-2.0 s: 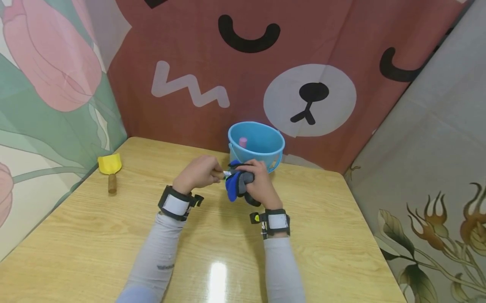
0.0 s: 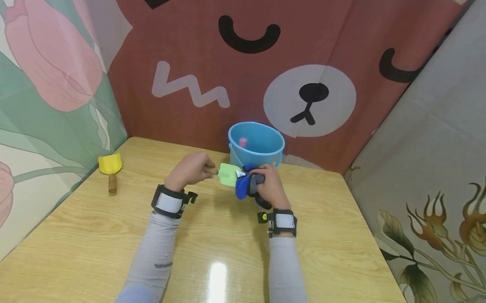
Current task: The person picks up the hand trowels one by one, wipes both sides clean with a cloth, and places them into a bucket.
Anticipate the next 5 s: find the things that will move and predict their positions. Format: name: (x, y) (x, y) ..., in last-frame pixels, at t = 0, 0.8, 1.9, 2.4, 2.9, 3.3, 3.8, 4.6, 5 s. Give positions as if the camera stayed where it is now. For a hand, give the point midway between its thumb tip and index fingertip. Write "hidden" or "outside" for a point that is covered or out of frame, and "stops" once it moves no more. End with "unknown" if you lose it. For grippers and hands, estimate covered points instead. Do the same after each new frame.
green trowel with wooden handle: (225, 174) (228, 180) hidden (225, 175) (224, 177) (220, 174) (216, 167) (239, 164) (241, 166)
blue and gray cloth: (249, 185) (246, 181) (235, 185) (237, 186) (242, 187) (244, 186) (245, 185) stops
left hand: (218, 174) (223, 180) (223, 180) (220, 180) (216, 178) (212, 175) (207, 169) (230, 169) (233, 171)
right hand: (258, 180) (252, 173) (242, 181) (244, 181) (250, 183) (253, 183) (253, 179) (252, 168) (253, 168)

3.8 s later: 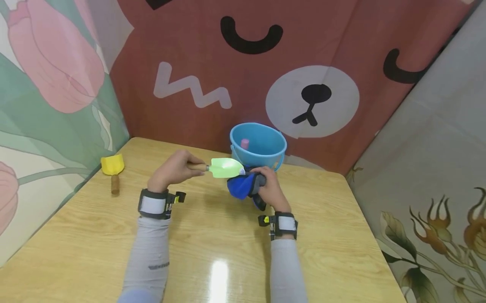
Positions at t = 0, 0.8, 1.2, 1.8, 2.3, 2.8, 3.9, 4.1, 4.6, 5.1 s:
green trowel with wooden handle: (217, 168) (240, 165) (242, 168) (242, 170) (240, 170) (238, 169) (235, 168) (235, 164) (241, 164) (246, 169)
blue and gray cloth: (247, 186) (247, 181) (246, 183) (248, 183) (250, 182) (254, 181) (263, 179) (262, 178) (255, 179) (250, 182)
left hand: (208, 171) (231, 171) (235, 173) (234, 177) (231, 177) (227, 178) (225, 176) (226, 173) (232, 173) (236, 178)
right hand: (254, 180) (254, 170) (254, 170) (256, 169) (258, 166) (263, 165) (272, 163) (272, 163) (263, 166) (257, 168)

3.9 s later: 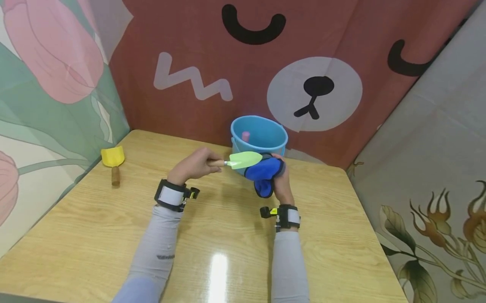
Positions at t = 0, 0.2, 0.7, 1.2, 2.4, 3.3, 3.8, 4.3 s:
green trowel with wooden handle: (235, 162) (236, 158) (242, 157) (247, 162) (246, 164) (246, 165) (244, 165) (240, 163)
blue and gray cloth: (264, 173) (263, 172) (256, 173) (251, 176) (254, 176) (262, 176) (265, 175) (269, 174)
left hand: (226, 169) (227, 166) (233, 166) (237, 171) (237, 172) (236, 172) (235, 171) (230, 171)
right hand: (273, 157) (273, 157) (264, 159) (258, 162) (263, 162) (269, 162) (274, 160) (279, 160)

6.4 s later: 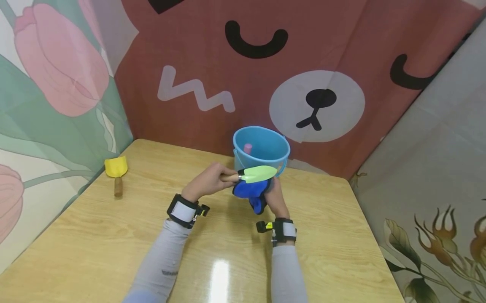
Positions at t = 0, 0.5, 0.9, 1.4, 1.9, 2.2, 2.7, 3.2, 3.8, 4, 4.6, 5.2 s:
blue and gray cloth: (253, 189) (253, 189) (255, 189) (262, 188) (267, 187) (269, 186) (270, 184) (259, 186) (251, 189) (251, 189) (252, 189) (254, 190)
right hand: (262, 174) (262, 173) (264, 174) (272, 175) (275, 171) (277, 171) (277, 171) (267, 172) (259, 175) (259, 176) (261, 173) (264, 175)

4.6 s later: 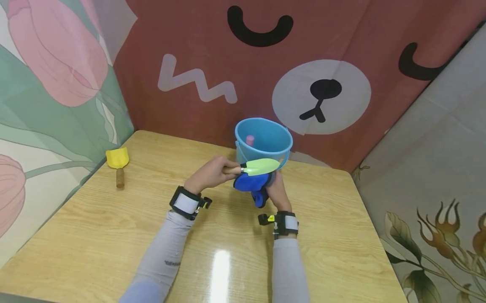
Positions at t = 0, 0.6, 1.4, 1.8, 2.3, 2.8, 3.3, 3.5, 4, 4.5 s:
green trowel with wooden handle: (251, 168) (251, 169) (250, 169) (248, 169) (247, 170) (239, 161) (231, 138) (234, 137) (244, 131) (241, 131)
blue and gray cloth: (254, 183) (256, 184) (264, 182) (269, 181) (276, 181) (300, 186) (290, 199) (285, 201) stops
left hand: (243, 175) (242, 174) (240, 175) (239, 174) (238, 174) (229, 168) (224, 145) (228, 142) (240, 136) (249, 132)
right hand: (264, 167) (266, 169) (273, 167) (278, 165) (286, 165) (310, 176) (299, 196) (294, 198) stops

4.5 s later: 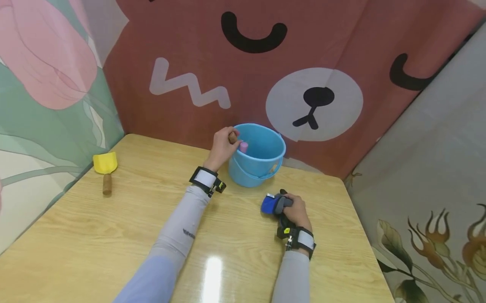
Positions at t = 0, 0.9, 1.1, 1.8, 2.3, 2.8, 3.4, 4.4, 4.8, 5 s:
blue and gray cloth: (277, 207) (274, 205) (273, 204) (270, 201) (270, 202) (270, 200) (266, 193) (249, 193) (245, 191) (240, 189)
yellow shovel with wooden handle: (106, 170) (106, 170) (106, 170) (105, 167) (103, 170) (131, 176) (166, 177) (207, 195) (211, 196) (214, 194)
left hand: (242, 138) (220, 142) (194, 145) (118, 168) (110, 182) (123, 186) (160, 179) (200, 191) (204, 193) (210, 192)
right hand: (285, 204) (281, 203) (279, 204) (278, 197) (279, 198) (277, 198) (274, 192) (256, 184) (247, 182) (238, 182)

